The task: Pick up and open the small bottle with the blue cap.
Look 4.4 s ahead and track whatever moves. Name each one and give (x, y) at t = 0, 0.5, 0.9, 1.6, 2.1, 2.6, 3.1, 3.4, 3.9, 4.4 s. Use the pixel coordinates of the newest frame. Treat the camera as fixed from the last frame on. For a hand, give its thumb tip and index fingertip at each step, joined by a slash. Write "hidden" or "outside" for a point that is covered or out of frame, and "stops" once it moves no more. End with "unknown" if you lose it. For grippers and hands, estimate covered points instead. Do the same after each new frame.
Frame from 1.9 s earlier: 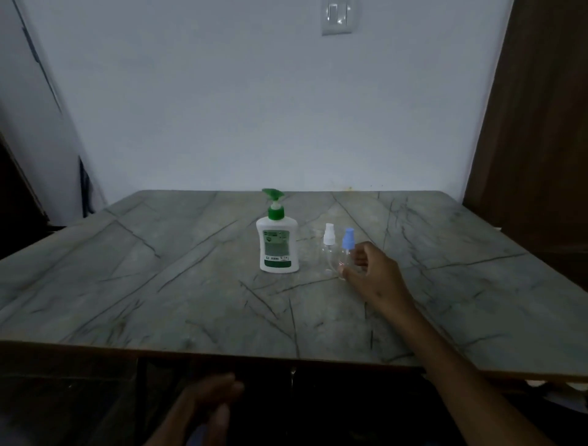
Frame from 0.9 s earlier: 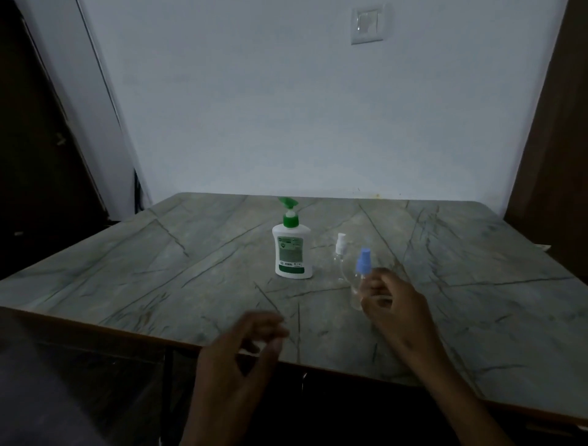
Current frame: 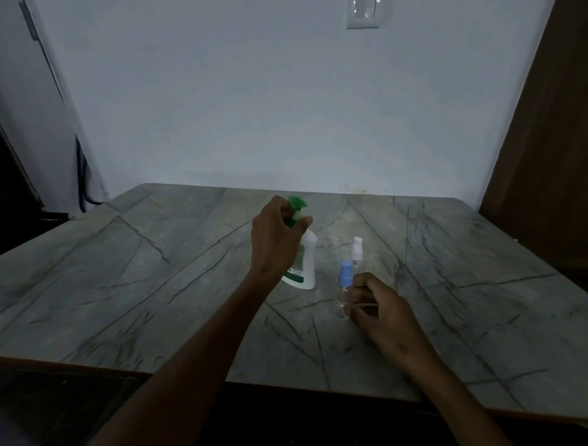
small clear bottle body: (344, 303) (343, 302) (342, 302) (342, 301) (328, 246) (366, 260) (377, 271) (413, 266) (408, 242) (331, 253)
blue spray cap with tube: (345, 273) (346, 274) (345, 274) (345, 274) (333, 220) (372, 228) (354, 255) (391, 249) (393, 217) (333, 233)
small clear spray bottle with white cap: (356, 257) (356, 257) (356, 257) (356, 257) (356, 257) (356, 257) (376, 249) (412, 247) stops
left hand: (308, 218)/(296, 215) (292, 223)/(303, 217) (292, 220)/(307, 212) (291, 168)/(301, 186) (299, 186)/(296, 193) (298, 196)/(294, 204) (301, 199)/(298, 205) (302, 198)/(299, 205) (301, 203)/(299, 209) (302, 209)/(297, 209)
right hand: (346, 304)/(345, 288) (345, 307)/(342, 284) (343, 308)/(342, 286) (339, 307)/(342, 286) (316, 245)/(337, 244) (355, 248)/(369, 234) (350, 252)/(368, 268) (393, 260)/(402, 263) (385, 239)/(397, 234) (318, 238)/(318, 239)

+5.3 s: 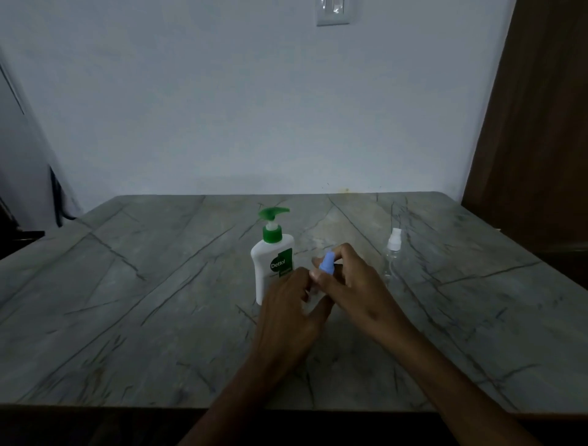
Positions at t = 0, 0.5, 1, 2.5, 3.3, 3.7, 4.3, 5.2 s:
small clear bottle body: (317, 289) (317, 297) (318, 300) (321, 298) (323, 300) stops
blue spray cap with tube: (327, 264) (336, 267) (339, 272) (338, 271) (342, 277) (372, 238) (441, 312) (437, 317)
left hand: (336, 289)/(324, 282) (337, 297)/(321, 288) (336, 303)/(323, 295) (335, 295)/(332, 295) (335, 298)/(337, 288) (335, 299)/(338, 292) stops
right hand: (312, 270)/(324, 266) (313, 271)/(339, 275) (317, 276)/(339, 281) (342, 280)/(327, 278) (335, 290)/(319, 274) (366, 252)/(363, 240) (432, 316)/(436, 311) (440, 312)/(442, 292)

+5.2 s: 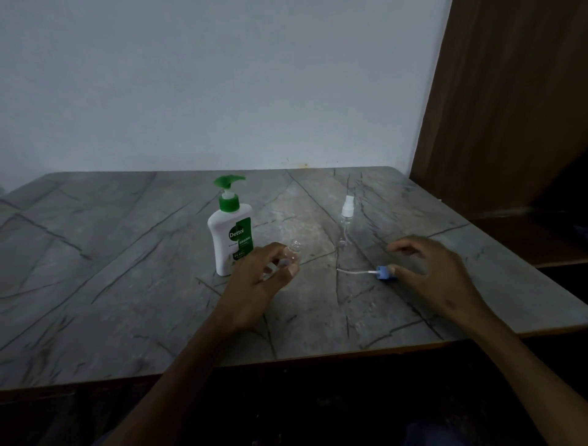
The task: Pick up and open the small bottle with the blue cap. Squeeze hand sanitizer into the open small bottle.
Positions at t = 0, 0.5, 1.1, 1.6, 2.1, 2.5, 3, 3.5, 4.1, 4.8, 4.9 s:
small clear bottle body: (285, 260) (295, 243) (274, 209) (270, 197) (268, 200) (262, 199) stops
left hand: (293, 260)/(297, 257) (293, 258)/(287, 239) (225, 132)/(229, 145) (242, 162)/(240, 167) (229, 170)/(235, 182) (237, 182)/(233, 187) (234, 170)/(239, 178) (234, 170)/(230, 178) (230, 166)/(230, 172) stops
right hand: (387, 267)/(389, 250) (282, 250)/(286, 235) (255, 212)/(265, 210) (253, 197)/(262, 191) (251, 202)/(260, 196) (248, 202)/(258, 194) (250, 203)/(261, 189) (252, 205)/(260, 190) (254, 203)/(263, 186) stops

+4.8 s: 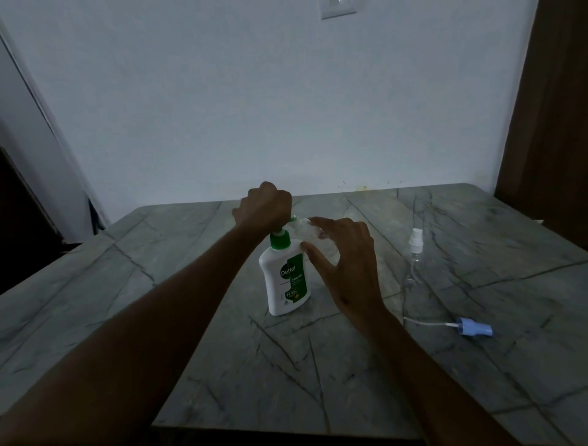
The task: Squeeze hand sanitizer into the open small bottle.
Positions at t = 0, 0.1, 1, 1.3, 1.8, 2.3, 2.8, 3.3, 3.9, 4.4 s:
left hand: (279, 201)/(278, 205) (280, 198)/(278, 203) (287, 203)/(284, 211) (287, 202)/(285, 211) (290, 205)/(284, 214) (294, 210)/(286, 218) (293, 206)/(289, 218) (295, 208)/(291, 218) (296, 204)/(291, 215) (294, 202)/(290, 211)

